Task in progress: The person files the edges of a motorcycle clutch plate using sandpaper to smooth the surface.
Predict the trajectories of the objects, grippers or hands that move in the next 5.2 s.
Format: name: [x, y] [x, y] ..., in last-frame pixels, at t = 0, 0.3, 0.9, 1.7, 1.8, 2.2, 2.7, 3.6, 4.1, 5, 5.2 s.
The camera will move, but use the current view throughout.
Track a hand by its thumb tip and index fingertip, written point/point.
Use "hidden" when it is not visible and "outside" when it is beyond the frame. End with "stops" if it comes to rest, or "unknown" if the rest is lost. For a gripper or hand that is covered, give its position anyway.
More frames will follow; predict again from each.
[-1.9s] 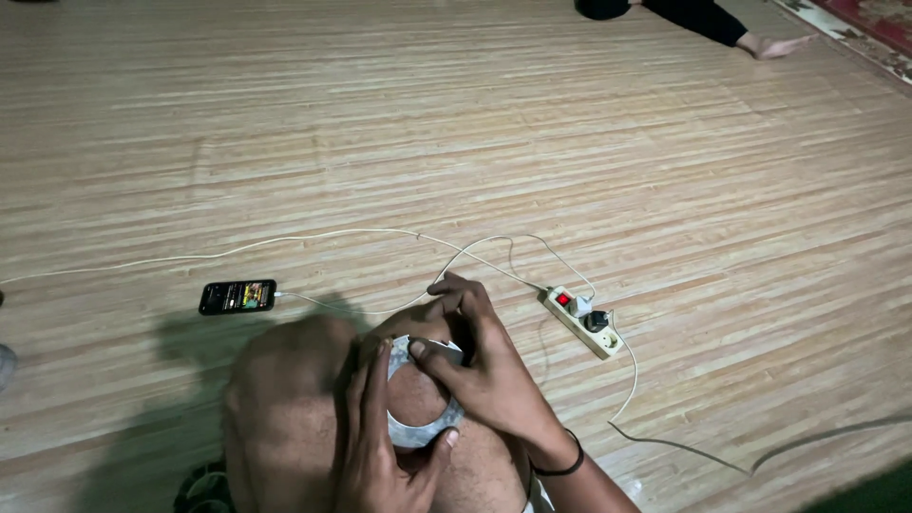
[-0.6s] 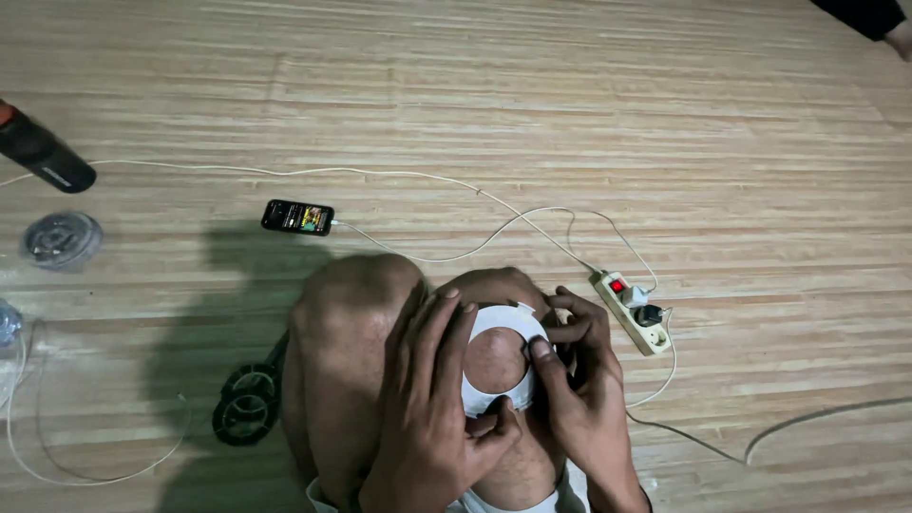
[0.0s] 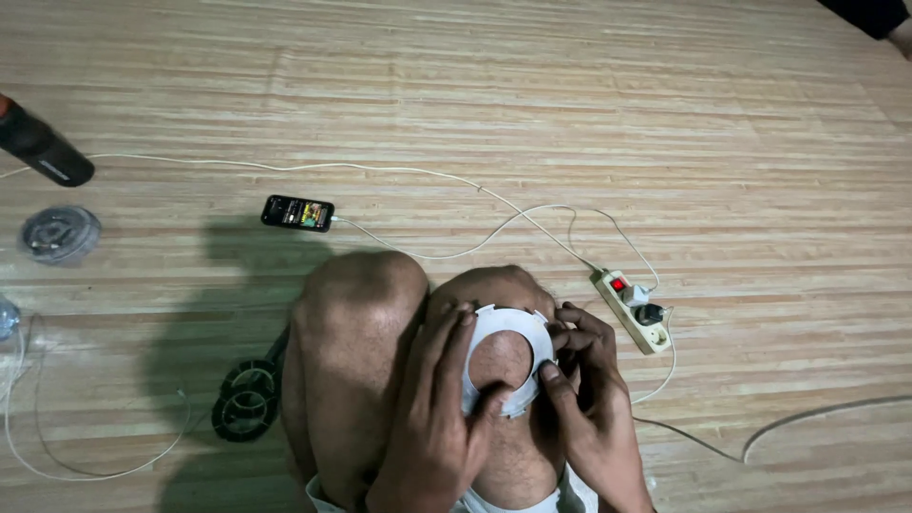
small dark piece of sandpaper: [547, 366] [547, 367] [543, 378] [537, 353] [537, 366] [532, 348] [533, 347] [531, 330] [526, 345] stops
left hand: [520, 391]/[470, 315] [540, 411]/[484, 311] [534, 406]/[485, 315] stops
right hand: [546, 372]/[547, 358] [548, 373]/[547, 360] [540, 382]/[537, 368] [535, 359]/[541, 363] [533, 375]/[540, 372] [528, 354]/[534, 360] [526, 352]/[531, 355] [531, 337]/[542, 353] [527, 354]/[545, 365] [531, 361]/[544, 376] [530, 357]/[543, 373]

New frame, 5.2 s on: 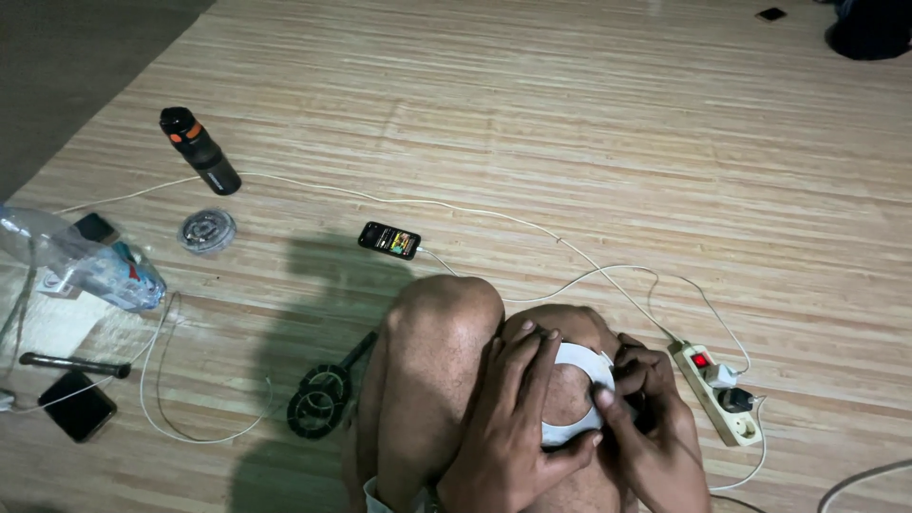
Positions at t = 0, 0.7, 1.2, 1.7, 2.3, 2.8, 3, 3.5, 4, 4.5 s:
small dark piece of sandpaper: [601, 389] [599, 367] [602, 385] [603, 406] [604, 405] [598, 370] [599, 365] [596, 367] [597, 387] [601, 404]
right hand: [599, 398]/[612, 416] [599, 377]/[623, 404] [597, 394]/[612, 416] [598, 415]/[613, 420] [600, 412]/[608, 405] [594, 378]/[619, 411] [599, 375]/[615, 403] [594, 377]/[628, 346] [593, 398]/[623, 364] [595, 414]/[618, 383]

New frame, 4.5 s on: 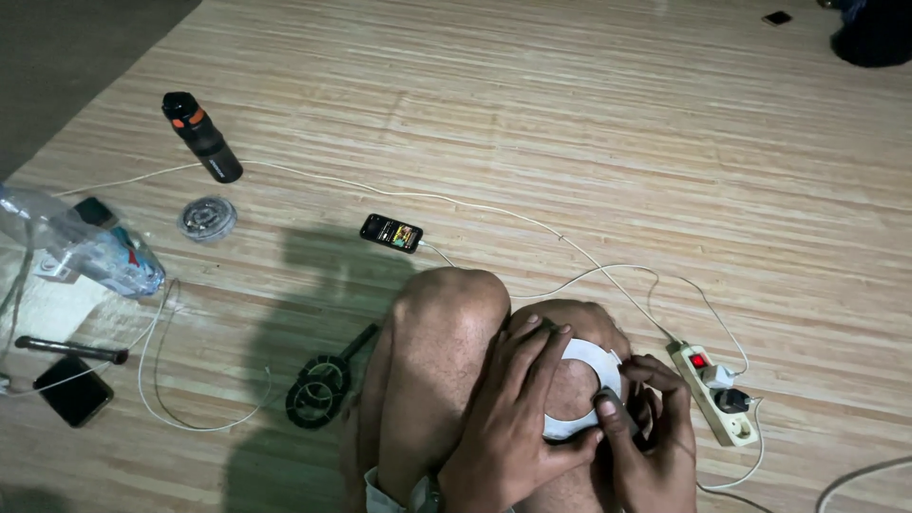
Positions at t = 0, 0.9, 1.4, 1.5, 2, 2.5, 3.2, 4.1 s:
small dark piece of sandpaper: [607, 398] [606, 357] [608, 370] [608, 351] [609, 360] [612, 382] [609, 353] [614, 376]
right hand: [602, 408]/[625, 378] [603, 367]/[630, 342] [601, 379]/[627, 352] [602, 360]/[628, 336] [607, 370]/[631, 346] [607, 389]/[631, 366] [607, 363]/[631, 335] [614, 388]/[636, 358]

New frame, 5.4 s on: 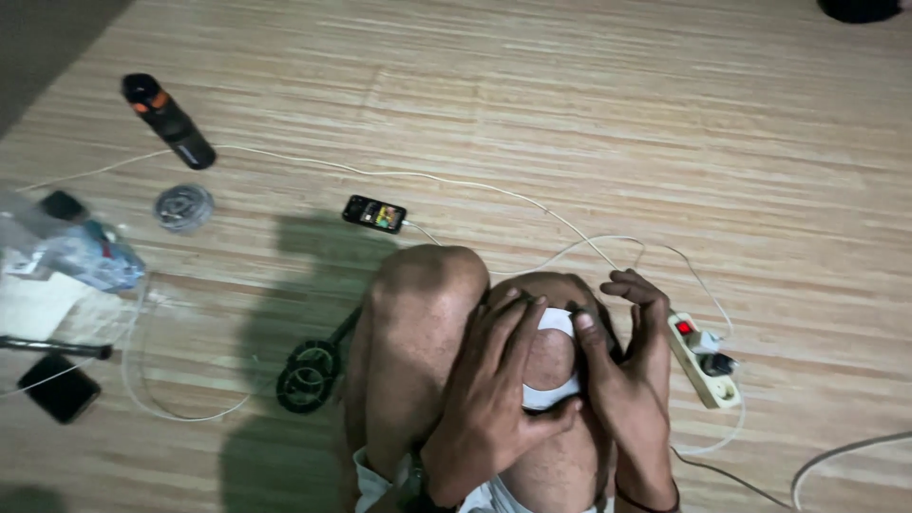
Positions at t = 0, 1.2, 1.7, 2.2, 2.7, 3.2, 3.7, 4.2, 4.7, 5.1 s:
small dark piece of sandpaper: [580, 313] [590, 364] [592, 357] [591, 357] [594, 360] [595, 359] [595, 359] [591, 360] [597, 365] [597, 351]
left hand: [578, 406]/[542, 298] [547, 417]/[554, 310] [580, 402]/[544, 306] [573, 401]/[533, 306] [570, 404]/[531, 312] [569, 400]/[530, 310] [577, 408]/[534, 308] [572, 375]/[528, 296] [576, 375]/[552, 303] [580, 373]/[554, 300]
right hand: [583, 322]/[605, 292] [589, 372]/[610, 374] [594, 366]/[609, 363] [592, 364]/[600, 355] [594, 365]/[597, 368] [597, 366]/[605, 368] [595, 364]/[602, 353] [591, 366]/[601, 357] [598, 372]/[605, 372] [595, 360]/[611, 344]

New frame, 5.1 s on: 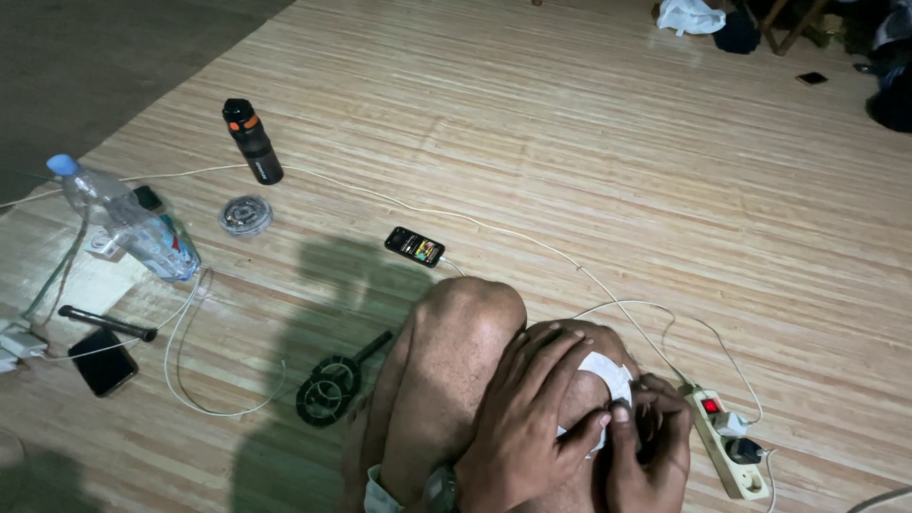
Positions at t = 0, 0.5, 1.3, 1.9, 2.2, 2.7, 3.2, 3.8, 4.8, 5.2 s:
small dark piece of sandpaper: [620, 406] [616, 381] [620, 381] [620, 420] [618, 406] [617, 405] [621, 408] [628, 411] stops
left hand: [606, 417]/[588, 342] [610, 461]/[586, 340] [606, 446]/[586, 336] [606, 449]/[584, 339] [603, 449]/[581, 335] [604, 449]/[580, 336] [597, 456]/[585, 340] [600, 461]/[585, 343] [602, 465]/[589, 345] [596, 459]/[587, 346]
right hand: [618, 415]/[635, 401] [611, 392]/[622, 386] [615, 391]/[631, 365] [615, 425]/[634, 399] [613, 411]/[636, 387] [611, 408]/[633, 386] [613, 414]/[637, 391] [623, 421]/[650, 394] stops

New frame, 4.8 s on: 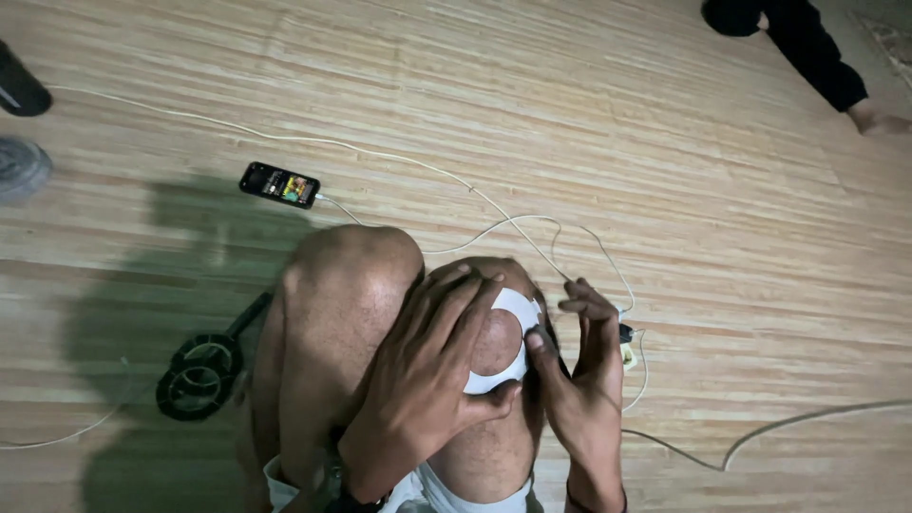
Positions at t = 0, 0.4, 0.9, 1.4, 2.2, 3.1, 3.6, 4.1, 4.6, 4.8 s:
small dark piece of sandpaper: [534, 333] [537, 330] [537, 330] [540, 325] [533, 306] [535, 299] [524, 291] stops
right hand: [531, 341]/[559, 312] [533, 340]/[558, 310] [534, 341]/[563, 304] [534, 336]/[560, 301] [530, 316]/[560, 277] [531, 309]/[558, 270] [523, 301]/[549, 258] [509, 306]/[537, 254] [511, 309]/[541, 249] [507, 311]/[535, 245]

